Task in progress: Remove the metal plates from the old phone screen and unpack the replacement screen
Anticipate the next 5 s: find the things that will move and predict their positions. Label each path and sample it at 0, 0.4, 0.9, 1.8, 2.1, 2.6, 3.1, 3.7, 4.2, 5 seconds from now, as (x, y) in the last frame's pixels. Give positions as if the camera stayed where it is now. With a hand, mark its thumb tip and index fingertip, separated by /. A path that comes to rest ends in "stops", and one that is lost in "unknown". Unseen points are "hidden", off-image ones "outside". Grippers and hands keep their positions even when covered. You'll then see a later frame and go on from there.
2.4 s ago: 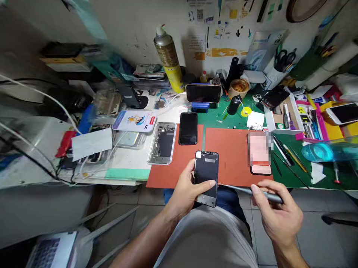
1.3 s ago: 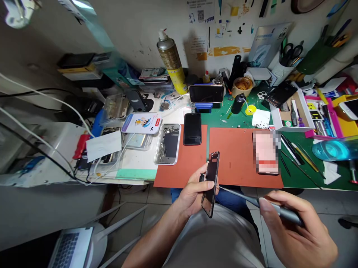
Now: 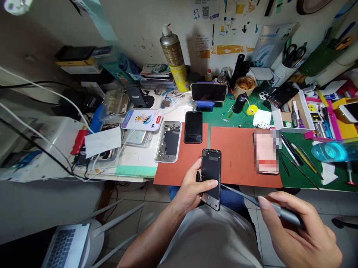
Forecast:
black phone screen assembly with metal backing: (211, 179) (210, 177) (211, 174) (212, 176) (209, 175) (200, 178) (198, 180) (213, 178) (209, 176) (222, 167)
gray precision screwdriver: (268, 206) (265, 200) (272, 197) (268, 195) (270, 194) (236, 148) (235, 150) stops
left hand: (219, 182)/(214, 161) (220, 181)/(213, 160) (222, 178)/(212, 160) (223, 179)/(213, 159) (218, 176)/(210, 159) (203, 177)/(206, 158) (200, 178)/(207, 158) (200, 183)/(202, 154) (202, 173)/(196, 168) (186, 166)/(189, 159)
right hand: (263, 199)/(270, 198) (260, 197)/(266, 192) (262, 190)/(266, 195) (260, 190)/(266, 192) (264, 193)/(271, 187) (240, 156)/(239, 151) (238, 161)/(237, 157) (228, 174)/(227, 163) (220, 188)/(222, 181) (228, 177)/(230, 171)

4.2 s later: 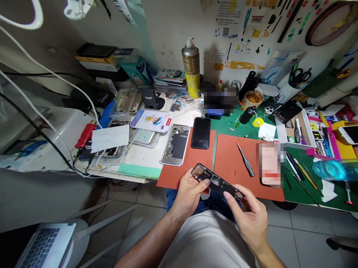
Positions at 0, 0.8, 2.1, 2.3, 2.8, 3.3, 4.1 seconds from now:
black phone screen assembly with metal backing: (217, 182) (229, 175) (226, 169) stops
gray precision screwdriver: (246, 161) (246, 161) (191, 128) (183, 123) (168, 123) (166, 123) (271, 163)
left hand: (211, 179)/(204, 174) (195, 170)/(197, 164) (157, 161)/(158, 150) (157, 161)/(158, 150) (158, 161)/(159, 150) (158, 162)/(160, 151) (197, 164)/(202, 162)
right hand: (227, 196)/(229, 188) (234, 185)/(235, 179) unknown

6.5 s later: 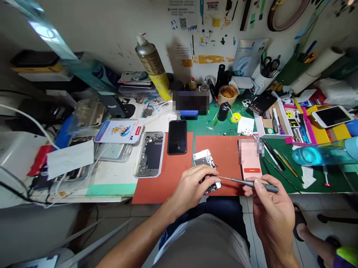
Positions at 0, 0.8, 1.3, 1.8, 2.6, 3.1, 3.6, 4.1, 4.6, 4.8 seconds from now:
gray precision screwdriver: (253, 184) (260, 212) (262, 217) (267, 229) (265, 225) (264, 223) (262, 218) (255, 209) (228, 191) (229, 190)
left hand: (218, 178)/(219, 177) (211, 198)/(216, 202) (211, 202)/(216, 206) (211, 200)/(217, 203) (212, 199)/(217, 203) (212, 198)/(217, 202) (212, 197)/(217, 200) (196, 193)/(197, 186) (197, 196)/(195, 180) (203, 188)/(201, 175)
right hand: (257, 182)/(262, 178) (263, 212)/(270, 202) (263, 219)/(272, 207) (256, 225)/(276, 218) (258, 221)/(273, 212) (257, 220)/(272, 211) (255, 216)/(269, 205) (256, 204)/(261, 197) (229, 184)/(233, 179) (231, 182)/(233, 178)

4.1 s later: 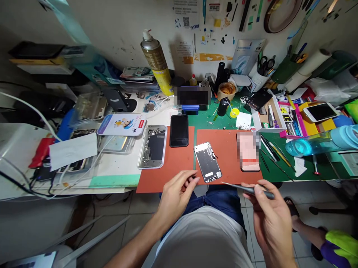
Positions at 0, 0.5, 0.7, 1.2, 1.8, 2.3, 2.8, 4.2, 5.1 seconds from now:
black phone screen assembly with metal backing: (208, 162) (208, 162) (209, 162) (209, 159) (198, 171) (198, 175) stops
gray precision screwdriver: (253, 191) (228, 177) (229, 176) (260, 189) (252, 200) (247, 202) stops
left hand: (198, 179)/(199, 174) (200, 181)/(197, 168) (206, 174)/(202, 165) (213, 166)/(207, 156) (210, 190)/(199, 163) (209, 194)/(199, 167) stops
right hand: (254, 185)/(257, 181) (230, 169)/(232, 167) (231, 168)/(233, 167) (263, 184)/(265, 179) (251, 197)/(261, 189) (245, 199)/(256, 191) (245, 202)/(257, 192) (253, 197)/(254, 193) (248, 198)/(251, 198)

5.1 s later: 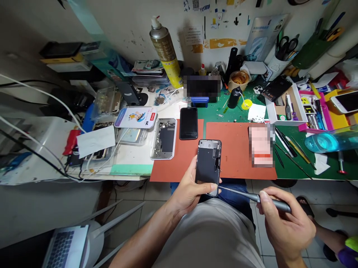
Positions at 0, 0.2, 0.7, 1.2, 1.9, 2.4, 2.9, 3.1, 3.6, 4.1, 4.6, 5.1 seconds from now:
black phone screen assembly with metal backing: (208, 167) (209, 168) (209, 165) (208, 151) (209, 146) stops
gray precision screwdriver: (260, 199) (260, 198) (257, 195) (262, 145) (263, 150) (249, 164) (251, 165) (251, 166) stops
left hand: (219, 188)/(210, 158) (220, 189)/(211, 159) (220, 183)/(209, 157) (213, 147)/(205, 140) (217, 154)/(219, 154) (220, 159)/(219, 155) stops
right hand: (260, 193)/(263, 193) (258, 193)/(265, 190) (257, 188)/(265, 185) (261, 144)/(267, 143) (263, 148)/(270, 147) (247, 167)/(256, 158) (249, 168)/(258, 160) (250, 168)/(259, 160) (250, 168)/(258, 159) (250, 169)/(259, 160) (250, 170)/(260, 159) (251, 170)/(262, 160)

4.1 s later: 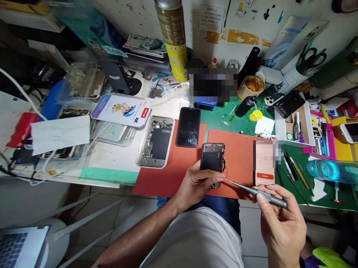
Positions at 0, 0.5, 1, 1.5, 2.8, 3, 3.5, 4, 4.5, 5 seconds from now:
black phone screen assembly with metal backing: (213, 165) (213, 165) (213, 165) (213, 165) (211, 189) (210, 193) stops
gray precision screwdriver: (260, 194) (261, 196) (263, 196) (263, 196) (270, 208) (273, 212) (271, 214) (270, 213) (270, 213) (276, 228)
left hand: (223, 178)/(225, 177) (223, 178)/(227, 178) (223, 178)/(226, 176) (223, 178)/(227, 177) (214, 179)/(209, 181) (214, 187)/(208, 186) (215, 191)/(208, 190) (216, 190)/(209, 190) (216, 190)/(212, 189) (215, 192)/(210, 192)
right hand: (258, 198)/(268, 187) (258, 200)/(271, 188) (260, 201)/(273, 189) (259, 200)/(273, 189) (270, 209)/(277, 197) (272, 211)/(279, 201) (271, 216)/(276, 203) (271, 217)/(275, 203) (270, 215)/(275, 203) (273, 226)/(277, 222)

